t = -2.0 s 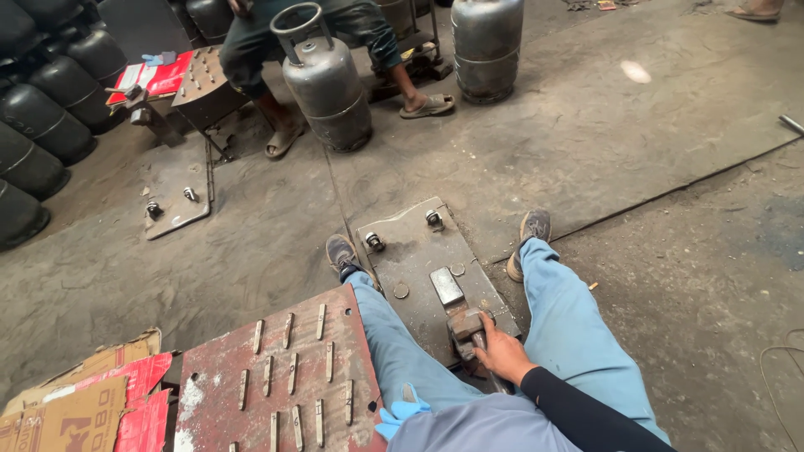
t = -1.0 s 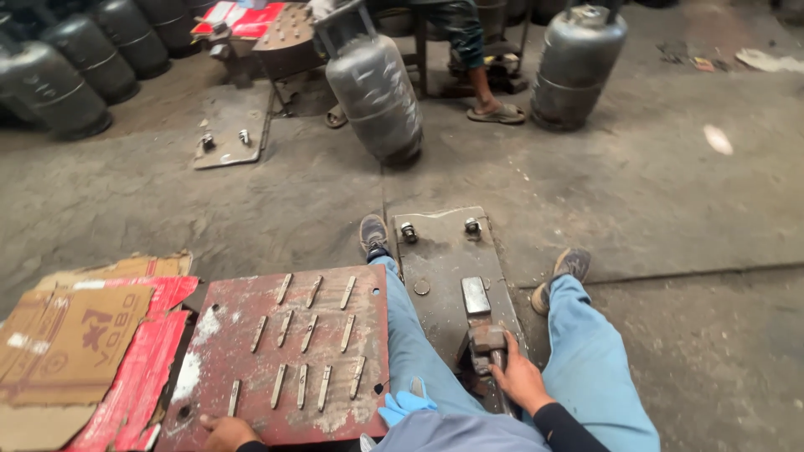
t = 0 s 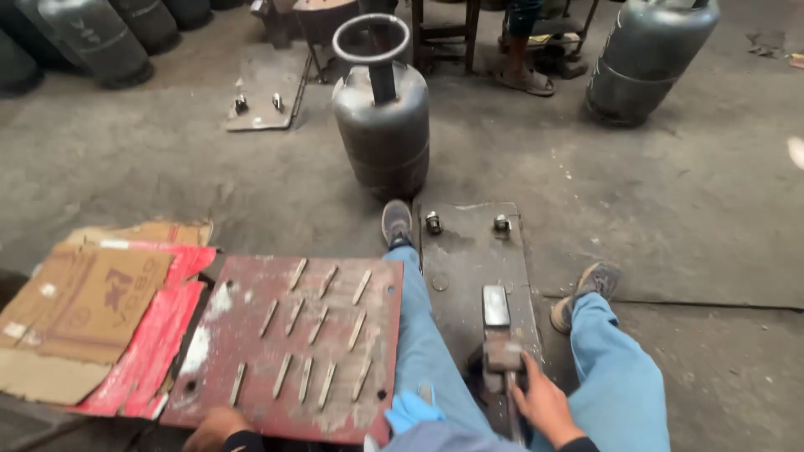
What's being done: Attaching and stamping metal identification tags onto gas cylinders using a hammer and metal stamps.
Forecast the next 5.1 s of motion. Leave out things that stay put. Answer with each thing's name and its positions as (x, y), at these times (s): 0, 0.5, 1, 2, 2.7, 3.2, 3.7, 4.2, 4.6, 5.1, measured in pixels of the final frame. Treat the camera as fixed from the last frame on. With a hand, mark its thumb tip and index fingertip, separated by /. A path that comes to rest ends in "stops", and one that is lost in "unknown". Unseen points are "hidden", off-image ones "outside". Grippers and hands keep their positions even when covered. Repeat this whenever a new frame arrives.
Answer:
grey gas cylinder with chalk numbers: (382, 121) (382, 121) (419, 138) (488, 171) (478, 196) (468, 222) (482, 210) stops
short-handled steel hammer: (505, 367) (514, 358) (514, 358) (514, 358) (514, 358) (514, 358) (518, 351) (530, 312) (635, 213) (523, 324)
steel stamp punch: (362, 378) (362, 378) (362, 378) (362, 378) (362, 378) (362, 378) (355, 362) (484, 259) (499, 274) (458, 297)
left hand: (193, 402)/(185, 437) (360, 94)/(344, 66) unknown
right hand: (512, 382)/(527, 348) (533, 305)/(542, 292) (533, 239)/(533, 233) (548, 249)/(536, 246) (540, 263)/(530, 277) (547, 323)/(550, 319) (513, 337)/(531, 341) (525, 323)/(533, 322) (564, 231)/(567, 247) (517, 324)/(531, 323)

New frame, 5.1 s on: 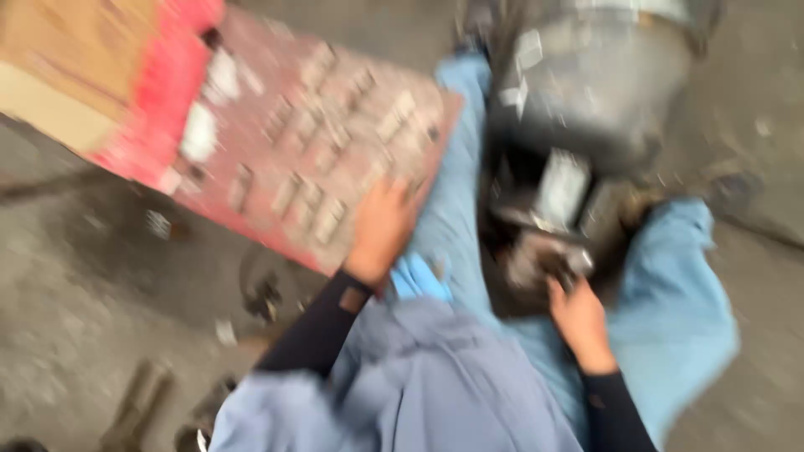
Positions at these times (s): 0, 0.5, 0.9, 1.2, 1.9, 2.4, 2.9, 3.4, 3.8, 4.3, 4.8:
grey gas cylinder with chalk numbers: (593, 75) (593, 75) (593, 75) (593, 75) (627, 87) (594, 72) (587, 77) (596, 66) (598, 71) (624, 59) (611, 76)
short-handled steel hammer: (563, 266) (573, 275) (630, 281) outside (544, 291) stops
steel stamp punch: (507, 209) (441, 230) (387, 247) stops
steel stamp punch: (330, 222) (444, 209) (602, 185) (594, 201) (357, 238) stops
left hand: (424, 189)/(423, 172) (444, 221)/(441, 201) (591, 193)/(598, 178) (579, 207)/(590, 196) (438, 199)/(421, 169) (491, 178)/(492, 189) (566, 210)/(535, 209) (564, 203)/(533, 202) (560, 205)/(531, 203) (567, 197)/(540, 192) (549, 213)/(532, 201)
right hand: (555, 265)/(573, 262) (563, 281)/(573, 284) (615, 286)/(616, 293) (713, 278)/(706, 263) (620, 190)/(620, 207) (596, 176)/(590, 187) (571, 217)/(547, 215) (570, 210)/(565, 213) (576, 219)/(577, 225) (576, 222)/(582, 223) (579, 243)/(590, 240)

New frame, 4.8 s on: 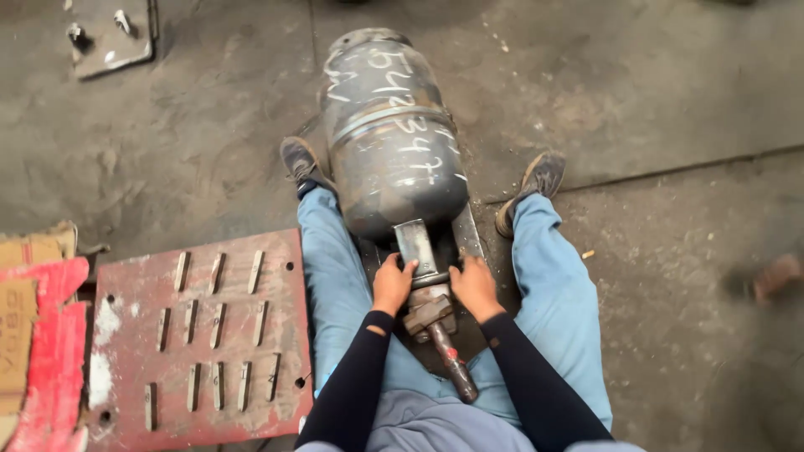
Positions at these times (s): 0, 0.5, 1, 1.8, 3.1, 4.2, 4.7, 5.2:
grey gas cylinder with chalk numbers: (393, 144) (418, 156) stops
short-handled steel hammer: (436, 331) (444, 325) (458, 265) (586, 192) (488, 280) (479, 289) (484, 269) (474, 276)
steel stamp punch: (255, 271) (255, 271) (355, 242) (437, 228) (284, 259) stops
steel stamp punch: (216, 272) (216, 272) (216, 272) (216, 272) (449, 219) (439, 230) (447, 241) (377, 218)
left hand: (409, 259)/(396, 257) (250, 298)/(240, 291) (364, 250)/(362, 241) (437, 234)/(435, 224) (451, 229)/(447, 217) (445, 238)/(442, 230) (445, 246)/(447, 234) (374, 232)/(369, 219)
right hand: (451, 268)/(462, 261) (440, 322)/(462, 326) (457, 275)/(474, 276) (526, 248)/(528, 240) (483, 300)/(497, 289) (475, 310)/(490, 304) (483, 294)/(499, 289) (483, 295)/(497, 282)

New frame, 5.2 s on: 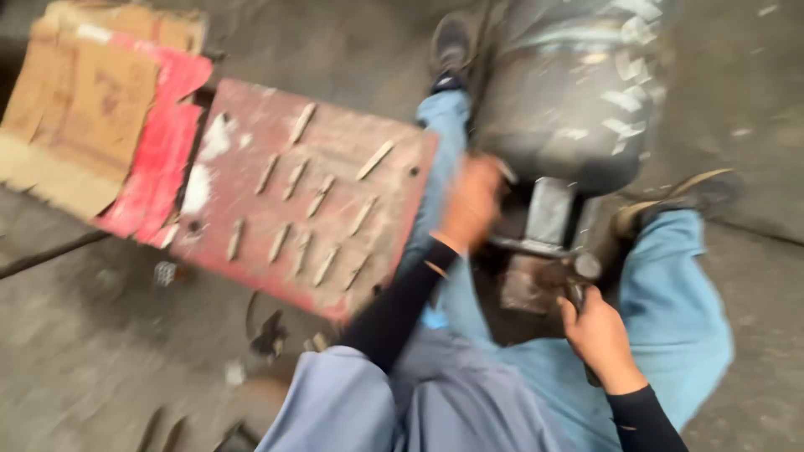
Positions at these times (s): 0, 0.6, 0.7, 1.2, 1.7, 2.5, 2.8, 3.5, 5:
short-handled steel hammer: (573, 279) (561, 306) (572, 297) (554, 298) (553, 291) (570, 286) (559, 289) (623, 307) (576, 313)
steel stamp punch: (502, 171) (342, 148) stops
steel stamp punch: (295, 178) (295, 178) (295, 178) (396, 187) (553, 205) hidden hidden (283, 185) (283, 185)
steel stamp punch: (301, 122) (301, 122) (301, 122) (301, 122) (301, 122) (301, 122) (298, 134) (543, 213) (287, 129)
steel stamp punch: (278, 242) (278, 242) (278, 242) (278, 242) (278, 242) (278, 242) (278, 242) (278, 242) (513, 227)
left hand: (488, 183)/(489, 166) (309, 139)/(298, 124) (297, 138)/(292, 128) (411, 201)/(402, 193) (561, 215)/(566, 203) (367, 172)/(369, 160) (293, 159)/(280, 141) (562, 222)/(569, 211) (531, 237)/(533, 224)
right hand: (566, 298)/(587, 291) (549, 315)/(571, 310) (561, 315)/(583, 310) (551, 311)/(571, 308) (554, 306)/(571, 304) (560, 298)/(581, 296) (548, 306)/(567, 298) (618, 316)/(623, 316) (567, 324)/(574, 332)

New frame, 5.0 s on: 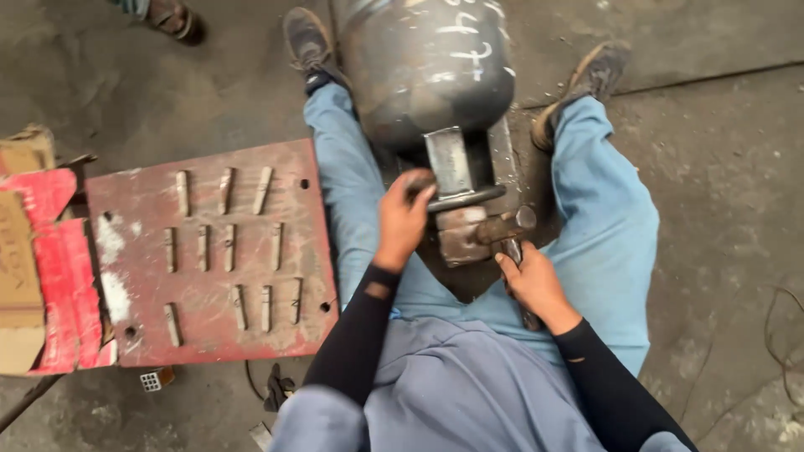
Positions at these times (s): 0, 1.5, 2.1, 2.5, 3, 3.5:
grey gas cylinder with chalk numbers: (427, 69) (427, 69) (427, 69) (427, 69) (427, 69) outside
short-handled steel hammer: (507, 239) (492, 229) (748, 164) (478, 226) stops
steel stamp punch: (421, 186) (201, 299) stops
steel stamp punch: (276, 246) (333, 204) (460, 175) (345, 163) (274, 238) (274, 238)
left hand: (427, 192)/(423, 178) (349, 214)/(332, 193) (463, 175)/(462, 162) (351, 190)/(348, 168) (338, 205)/(320, 187) (525, 114)/(515, 113)
right hand: (497, 254)/(509, 257) (483, 249)/(496, 249) (605, 202)/(601, 207) (467, 240)/(480, 233) (526, 140)/(517, 147) (562, 112)/(542, 106)

